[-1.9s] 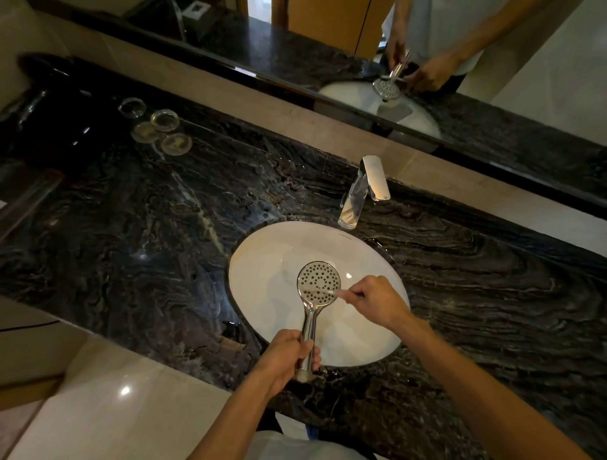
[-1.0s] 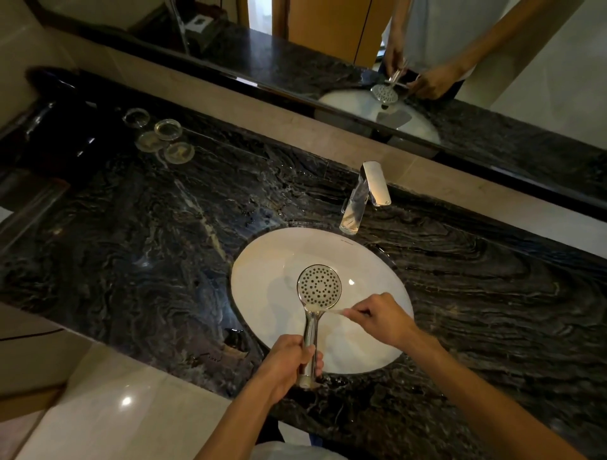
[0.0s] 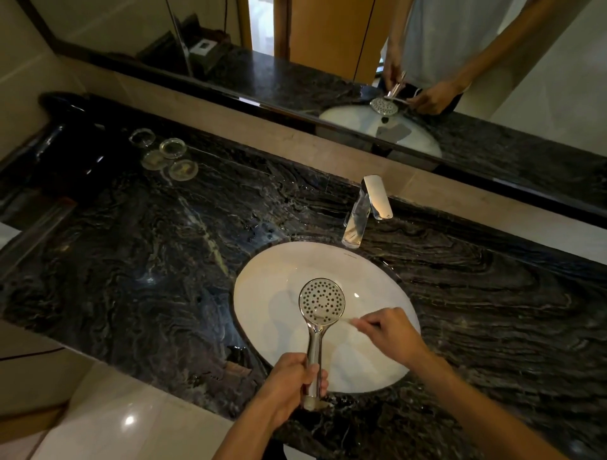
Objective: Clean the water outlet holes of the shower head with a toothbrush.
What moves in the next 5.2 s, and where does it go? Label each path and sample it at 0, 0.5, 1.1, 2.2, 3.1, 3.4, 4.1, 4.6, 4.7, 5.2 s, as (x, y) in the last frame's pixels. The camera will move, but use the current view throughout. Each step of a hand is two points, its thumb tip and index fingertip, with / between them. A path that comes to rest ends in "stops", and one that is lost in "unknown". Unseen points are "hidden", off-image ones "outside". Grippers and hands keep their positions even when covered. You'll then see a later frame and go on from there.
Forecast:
white toothbrush: (351, 322) (365, 303) (365, 311) (354, 335) (344, 319) (340, 323) (356, 301) (357, 301) (347, 327) (345, 332)
left hand: (316, 371)/(322, 372) (320, 370)/(327, 373) (319, 372)/(327, 373) (322, 367)/(328, 369) (321, 377)/(328, 382) (318, 381)/(326, 384) (315, 378)/(321, 381) (316, 369)/(324, 370) stops
right hand: (352, 316)/(371, 337) (365, 301)/(373, 322) (364, 311)/(375, 332) (352, 334)/(357, 346) (341, 314)/(361, 336) (337, 320)/(363, 342) (353, 298)/(376, 322) (356, 298)/(368, 321) (345, 323)/(367, 346) (344, 329)/(364, 357)

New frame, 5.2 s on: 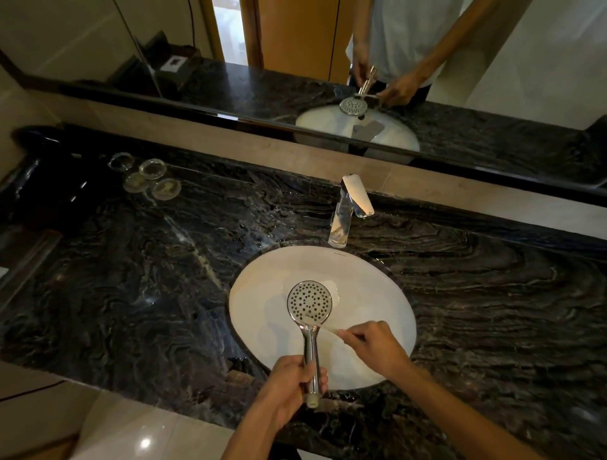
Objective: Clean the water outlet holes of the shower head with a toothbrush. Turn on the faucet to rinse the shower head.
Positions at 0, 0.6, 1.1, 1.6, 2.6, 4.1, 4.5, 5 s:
chrome handheld shower head: (309, 325) (321, 326) (336, 315) (333, 310) (327, 295) (327, 287) (326, 285) (318, 285)
white toothbrush: (337, 332) (353, 345) (455, 334) (457, 352) (441, 354) stops
left hand: (316, 371)/(324, 372) (323, 372)/(332, 375) (333, 361)/(337, 364) (333, 351)/(338, 353) (330, 334)/(336, 333) (327, 320)/(332, 320) (322, 319)/(326, 315) (316, 319)/(319, 315)
right hand: (339, 329)/(361, 353) (352, 342)/(354, 363) (449, 343)/(436, 352) (448, 354)/(456, 362) (363, 205)/(358, 208) (363, 195)/(355, 197) stops

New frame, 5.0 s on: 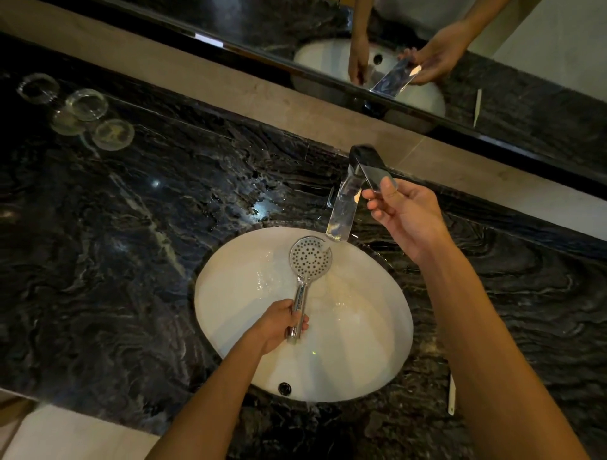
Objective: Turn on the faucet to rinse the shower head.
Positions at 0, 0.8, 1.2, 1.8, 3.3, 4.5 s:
chrome handheld shower head: (305, 278) (302, 271) (298, 257) (304, 273) (312, 277) (314, 278)
left hand: (299, 319)/(304, 314) (275, 296)/(276, 285) (270, 292)/(271, 269) (289, 307)/(295, 305) (304, 314)/(311, 310) (308, 316)/(316, 316)
right hand: (382, 180)/(370, 182) (383, 181)/(371, 180) (382, 181)/(370, 180) (382, 181)/(369, 182) (381, 181)/(368, 181) (379, 208)/(368, 218)

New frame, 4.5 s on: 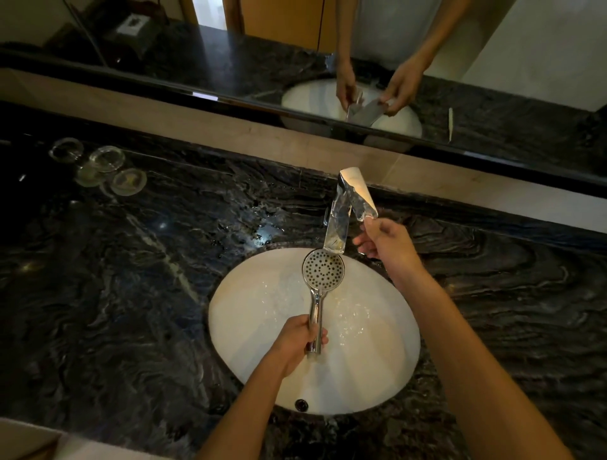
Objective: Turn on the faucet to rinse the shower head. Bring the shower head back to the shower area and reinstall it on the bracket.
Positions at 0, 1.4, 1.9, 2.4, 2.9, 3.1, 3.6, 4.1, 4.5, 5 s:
chrome handheld shower head: (319, 292) (393, 273) outside outside hidden hidden hidden hidden hidden hidden
left hand: (317, 329)/(323, 328) (375, 323)/(383, 313) (582, 408)/outside outside unknown
right hand: (367, 219)/(359, 230) (381, 301)/(380, 280) outside outside unknown

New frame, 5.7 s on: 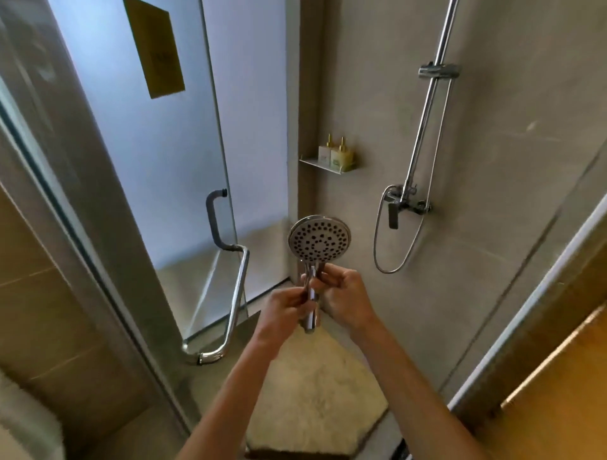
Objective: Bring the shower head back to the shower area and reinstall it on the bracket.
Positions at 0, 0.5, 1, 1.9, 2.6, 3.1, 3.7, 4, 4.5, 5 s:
chrome handheld shower head: (315, 262) (340, 218) (364, 178) (408, 149) (435, 106) (437, 59) stops
flexible metal shower hose: (410, 254) (410, 254) (410, 254) (410, 254) (410, 254) (410, 254) (443, 206) (445, 203) (449, 201) (448, 196)
left hand: (315, 306)/(319, 306) (338, 249)/(336, 253) (360, 203)/(360, 203) (399, 168)/(394, 170) (429, 131)/(426, 129) (430, 88)/(432, 89) stops
right hand: (311, 285)/(303, 276) (335, 232)/(331, 222) (359, 189)/(355, 180) (400, 160)/(399, 153) (428, 114)/(429, 109) (453, 85)/(458, 82) (449, 89)/(445, 91) (454, 82)/(449, 88) (461, 79)/(463, 77) (465, 67)/(461, 63)

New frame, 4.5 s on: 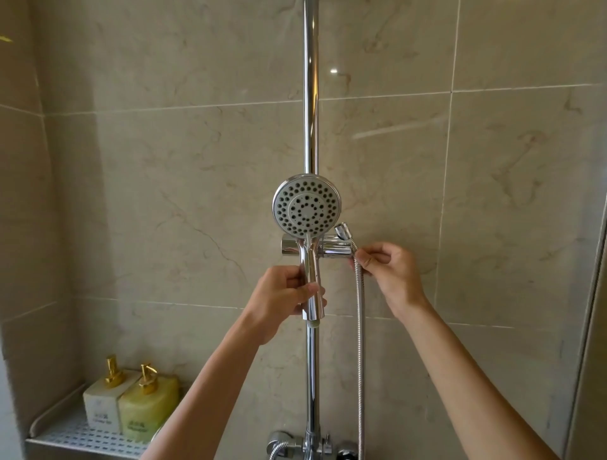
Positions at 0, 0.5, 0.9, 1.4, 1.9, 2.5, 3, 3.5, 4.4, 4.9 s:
chrome handheld shower head: (308, 240) (312, 235) (323, 232) (326, 246) (330, 246) (338, 246) (338, 247) (332, 246) (327, 246) (325, 251)
flexible metal shower hose: (361, 403) (363, 402) (364, 438) outside outside outside outside (344, 457) outside outside
left hand: (314, 288)/(317, 286) (319, 283)/(323, 283) (330, 284)/(335, 285) (334, 295)/(336, 296) (338, 297)/(343, 298) (345, 300)/(351, 300) (348, 302)/(353, 303) (342, 300)/(346, 300) (336, 300)/(336, 305) (332, 306)/(335, 307)
right hand: (356, 255)/(358, 253) (368, 242)/(362, 238) (360, 305)/(354, 298) (338, 348)/(330, 359) (344, 345)/(330, 351) (348, 343)/(339, 358) (340, 355)/(342, 351) (348, 344)/(341, 343) (331, 349)/(327, 347) (336, 343)/(318, 357)

